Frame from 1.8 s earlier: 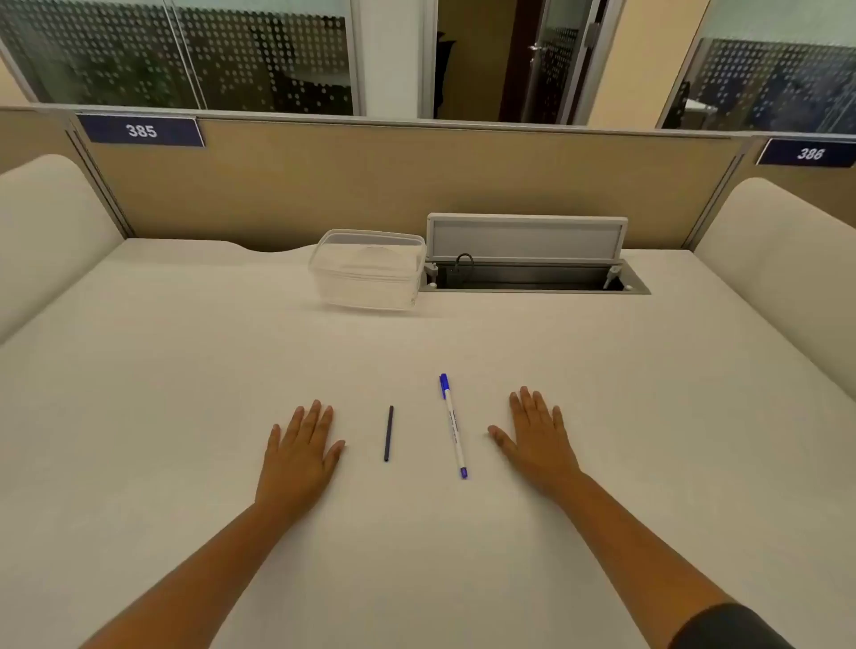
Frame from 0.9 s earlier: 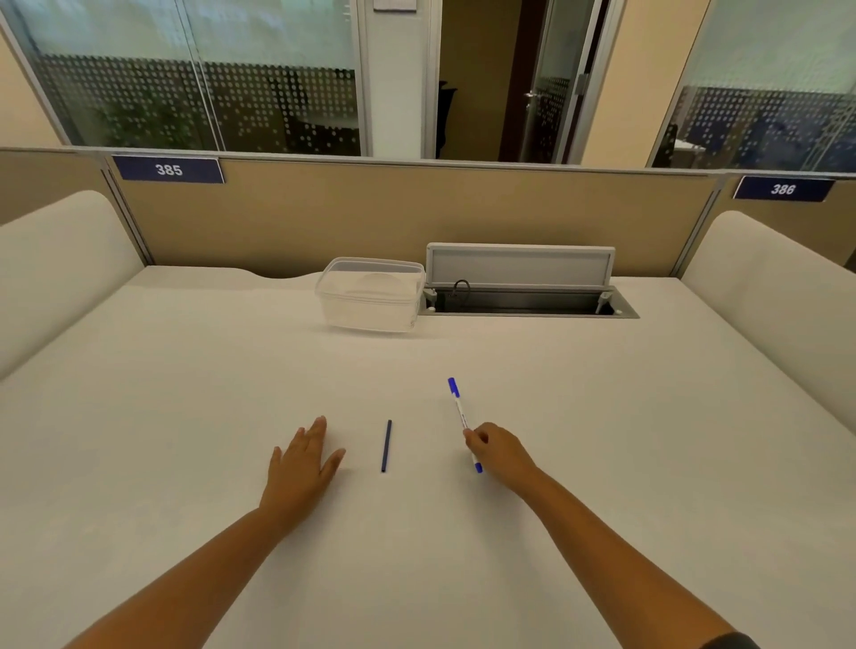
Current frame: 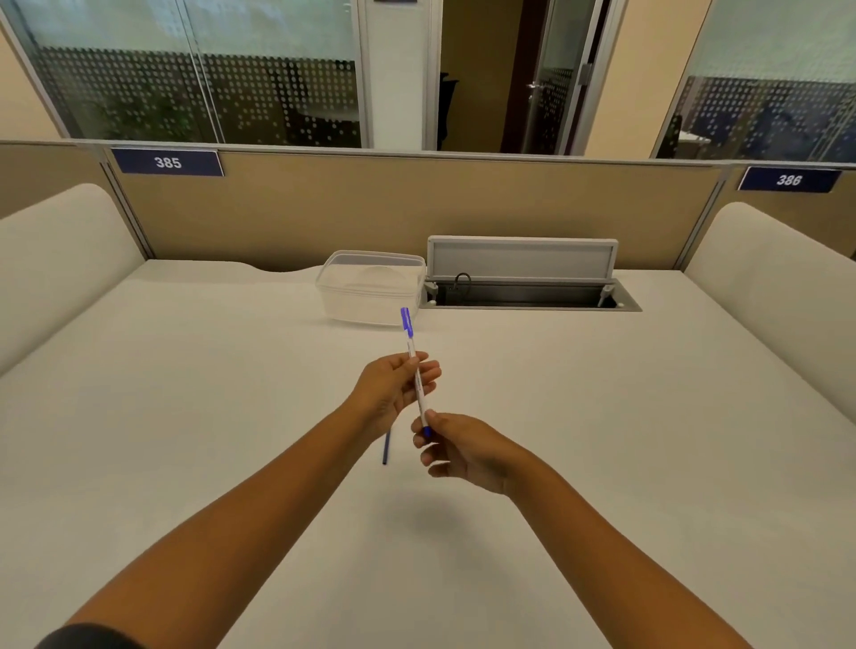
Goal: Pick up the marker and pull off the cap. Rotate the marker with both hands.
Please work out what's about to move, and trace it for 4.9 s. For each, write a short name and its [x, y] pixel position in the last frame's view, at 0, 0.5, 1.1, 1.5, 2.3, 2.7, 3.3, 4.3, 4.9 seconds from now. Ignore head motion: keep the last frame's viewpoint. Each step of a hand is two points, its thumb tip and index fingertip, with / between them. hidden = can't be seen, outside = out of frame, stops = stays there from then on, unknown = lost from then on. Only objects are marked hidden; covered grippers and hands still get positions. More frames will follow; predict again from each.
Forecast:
white marker with blue tip cap: [416, 371] [410, 373] [403, 380] [424, 368] [410, 376] [436, 346] [415, 354] [415, 361] [407, 364]
blue end cap: [427, 434] [429, 433] [433, 432] [436, 431] [444, 415] [447, 407] hidden hidden [447, 421]
left hand: [414, 357]/[428, 358] [413, 360]/[417, 361] [405, 369]/[408, 371] [426, 355]/[442, 354] [416, 365]/[415, 369] [437, 355]/[453, 347] [433, 351]/[431, 361] [428, 364]/[428, 366] [421, 365]/[424, 364]
right hand: [424, 409]/[407, 432] [426, 419]/[429, 451] [420, 431]/[428, 459] [429, 419]/[416, 434] [432, 431]/[432, 455] [443, 402]/[445, 425] [437, 412]/[431, 439] [450, 419]/[442, 441] [439, 423]/[427, 425]

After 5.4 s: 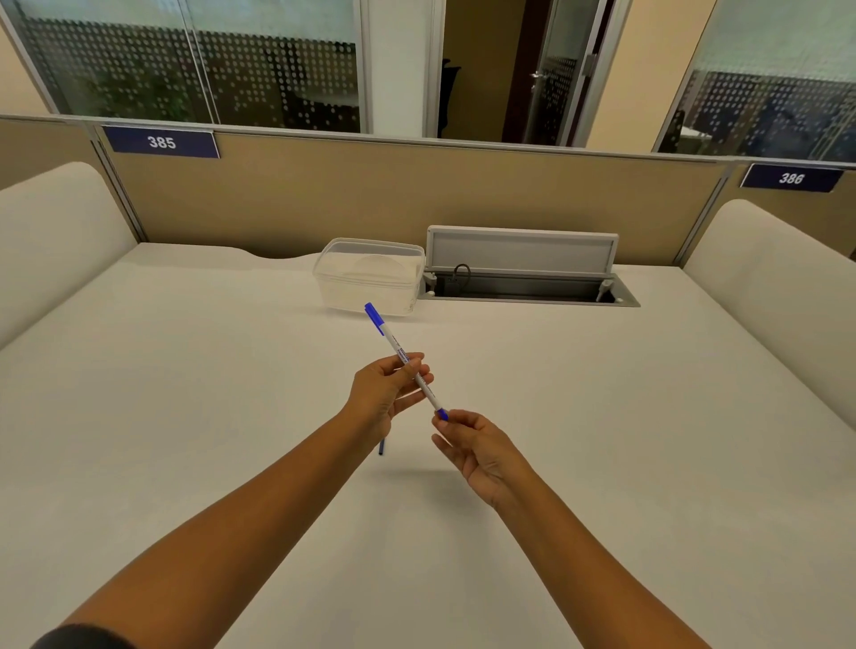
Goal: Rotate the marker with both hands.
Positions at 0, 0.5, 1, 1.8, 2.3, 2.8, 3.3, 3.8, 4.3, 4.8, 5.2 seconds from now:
white marker with blue tip cap: [404, 359] [407, 361] [405, 364] [401, 366] [402, 368] [400, 369] [402, 372] [397, 368] [395, 375] [403, 376] [396, 383]
blue end cap: [443, 415] [446, 418] [445, 422] [444, 423] [443, 423] [443, 426] [443, 429] [436, 427] [438, 429] [446, 433] hidden
left hand: [415, 363]/[421, 358] [418, 366]/[424, 361] [418, 367]/[422, 364] [416, 368]/[420, 366] [414, 371]/[420, 367] [412, 371]/[417, 367] [416, 372]/[419, 369] [406, 372]/[416, 365] [408, 377]/[416, 372] [416, 377]/[422, 375] [415, 381]/[417, 387]
right hand: [438, 422]/[441, 415] [450, 415]/[439, 420] [445, 413]/[440, 418] [442, 415]/[446, 404] [441, 418]/[442, 412] [438, 417]/[434, 418] [441, 425]/[439, 420] [435, 423]/[420, 439] [434, 421]/[429, 435] [449, 411]/[433, 441] [432, 421]/[441, 439]

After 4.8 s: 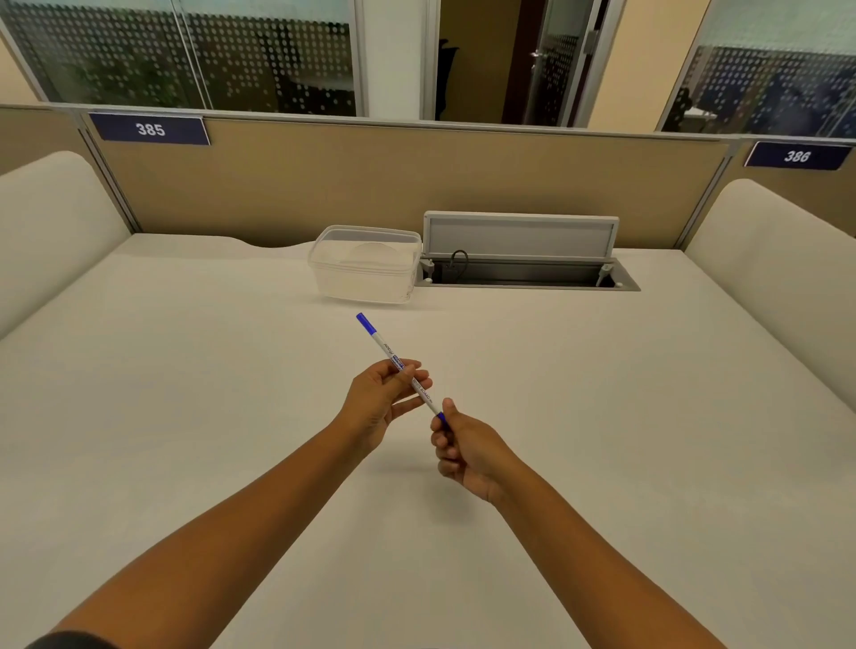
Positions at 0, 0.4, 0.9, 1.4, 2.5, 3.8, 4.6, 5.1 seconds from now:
left hand: [412, 365]/[418, 363] [411, 369]/[413, 375] [422, 365]/[430, 360] [419, 364]/[423, 366] [417, 364]/[430, 356] [411, 363]/[419, 363] [400, 356]/[407, 350] [399, 352]/[403, 352]
right hand: [446, 399]/[429, 429] [428, 409]/[438, 426] [424, 402]/[425, 428] [426, 398]/[430, 423] [423, 408]/[429, 429] [418, 407]/[425, 428] [428, 396]/[445, 416] [446, 390]/[430, 421]

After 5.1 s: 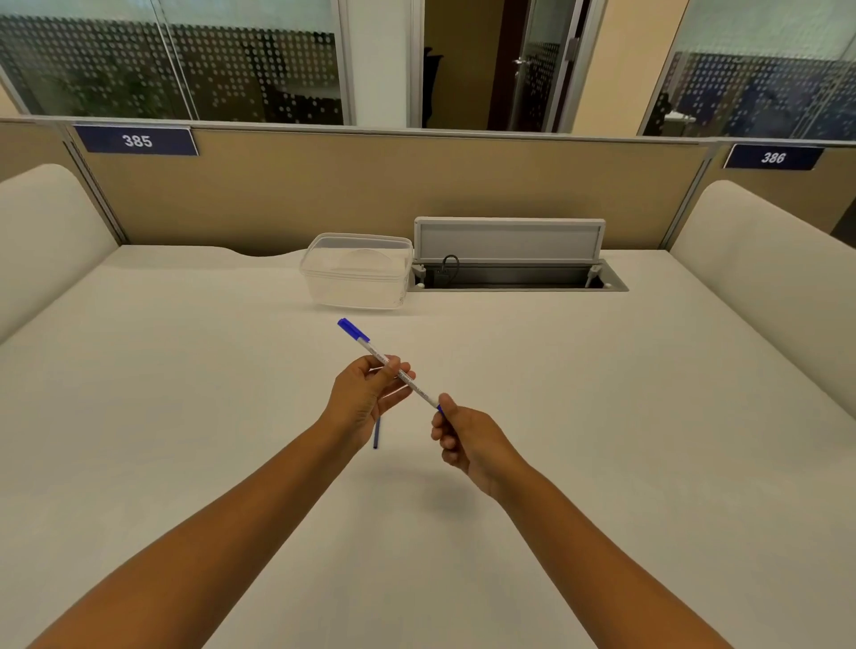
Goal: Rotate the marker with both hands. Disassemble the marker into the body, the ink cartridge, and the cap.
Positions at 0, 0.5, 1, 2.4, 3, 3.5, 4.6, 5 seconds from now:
white marker with blue tip cap: [388, 364] [387, 365] [385, 366] [385, 365] [379, 377] [387, 367] [395, 369] [338, 342]
blue end cap: [441, 411] [440, 411] [439, 410] hidden [434, 412] hidden hidden [424, 436]
left hand: [395, 357]/[398, 357] [392, 358]/[394, 358] [392, 361]/[394, 360] [397, 364]/[408, 353] [391, 361]/[390, 381] [399, 367]/[407, 369] [410, 370]/[425, 376] [359, 335]/[366, 344]
right hand: [441, 394]/[427, 425] [446, 395]/[427, 430] [437, 394]/[421, 422] [422, 406]/[419, 426] [422, 415]/[435, 417] [433, 401]/[438, 421] [413, 418]/[415, 457] [424, 447]/[434, 481]

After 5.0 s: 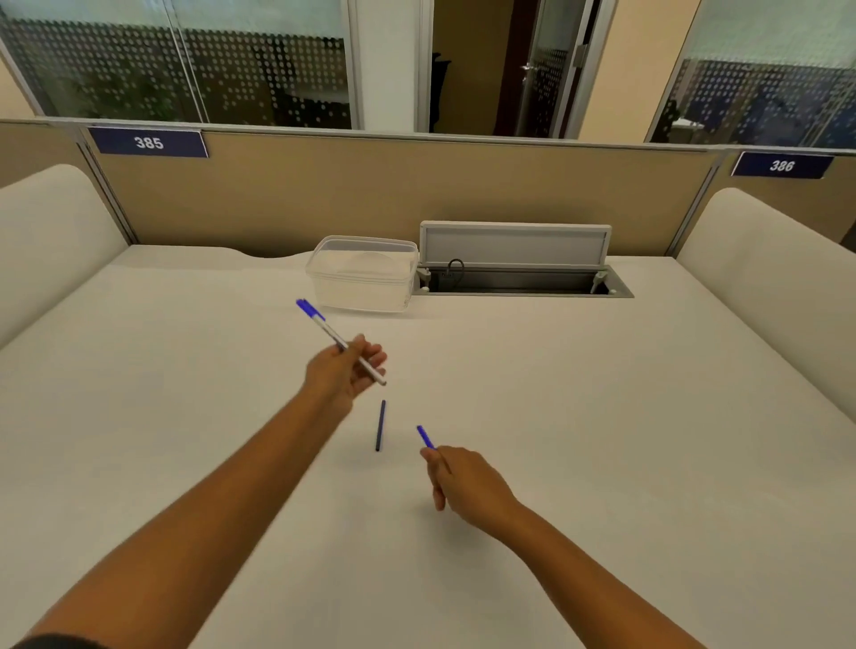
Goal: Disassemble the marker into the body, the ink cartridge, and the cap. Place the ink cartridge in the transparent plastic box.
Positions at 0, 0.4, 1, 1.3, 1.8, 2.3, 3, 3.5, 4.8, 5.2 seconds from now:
white marker with blue tip cap: [342, 344] [343, 357] [342, 372] [352, 380] [429, 395] [435, 392] [430, 376] [327, 372] [322, 402] [318, 402]
blue end cap: [427, 439] [479, 435] [491, 437] stops
dark blue ink cartridge: [380, 426] [380, 426] [380, 426] [380, 426] [380, 426] [380, 426] [380, 426] [380, 426] [380, 426] [323, 348]
dark blue ink cartridge: [384, 383] [382, 388] [379, 401] [392, 418] [442, 454] [451, 451] [454, 441] [461, 409] [387, 274] [387, 274]
left hand: [363, 337]/[371, 346] [357, 345]/[368, 354] [356, 361]/[365, 369] [368, 374]/[377, 379] [439, 397]/[455, 393] [446, 393]/[462, 391] [443, 379]/[457, 376] [347, 365]/[356, 373] [340, 398]/[346, 408] [338, 394]/[342, 408]
right hand: [427, 450]/[435, 485] [471, 438]/[492, 474] [481, 435]/[506, 464] [481, 429]/[514, 441] [445, 455]/[462, 443] [441, 455]/[453, 442] [446, 450]/[455, 445] [458, 429]/[456, 415] [377, 315]/[375, 305] [371, 456]/[371, 416]

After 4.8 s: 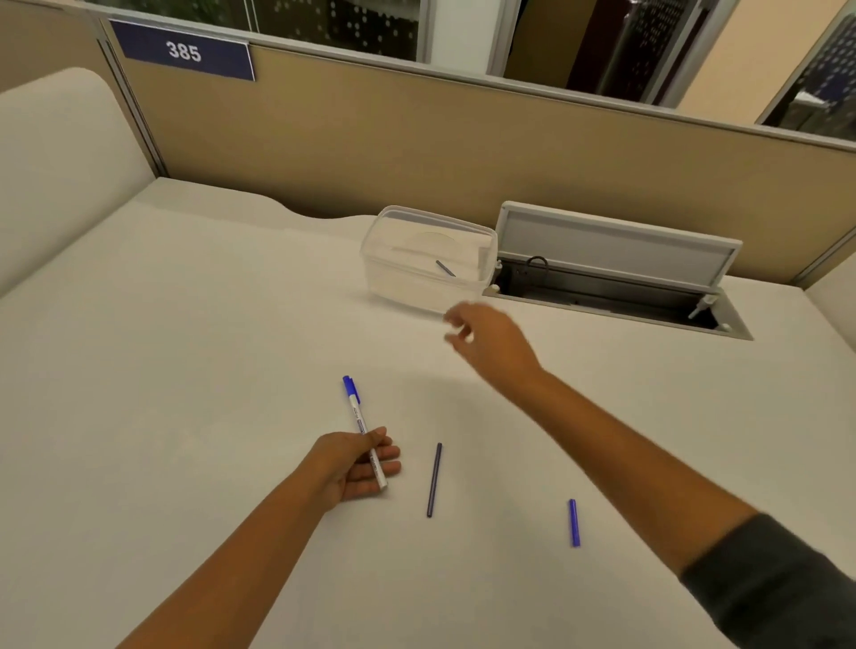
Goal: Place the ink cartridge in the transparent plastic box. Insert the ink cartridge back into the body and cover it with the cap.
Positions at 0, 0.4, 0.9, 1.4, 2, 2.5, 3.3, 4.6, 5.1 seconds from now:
white marker with blue tip cap: [365, 432] [362, 437] [347, 450] [368, 456] [375, 445] [401, 454] [401, 451] [410, 463] [413, 452]
blue end cap: [574, 522] [574, 522] [574, 522] [574, 522] [574, 522] [574, 522] [574, 522] [469, 498] hidden
dark blue ink cartridge: [435, 479] [434, 496] [439, 518] [421, 530] [447, 515] [457, 510] hidden hidden hidden
left hand: [387, 432]/[392, 443] [387, 431]/[389, 448] [367, 442]/[373, 455] [381, 442]/[392, 449] [394, 436]/[398, 435] [414, 437]/[428, 437] [414, 428]/[430, 434] [436, 444]/[450, 451] [441, 444]/[453, 443]
right hand: [448, 337]/[446, 321] [421, 524]/[423, 463] [461, 524]/[451, 516] [434, 534]/[428, 524] [463, 511]/[459, 505] [461, 496]/[473, 455] [563, 515]/[598, 495] [476, 501]/[488, 509] [475, 500]/[487, 511]

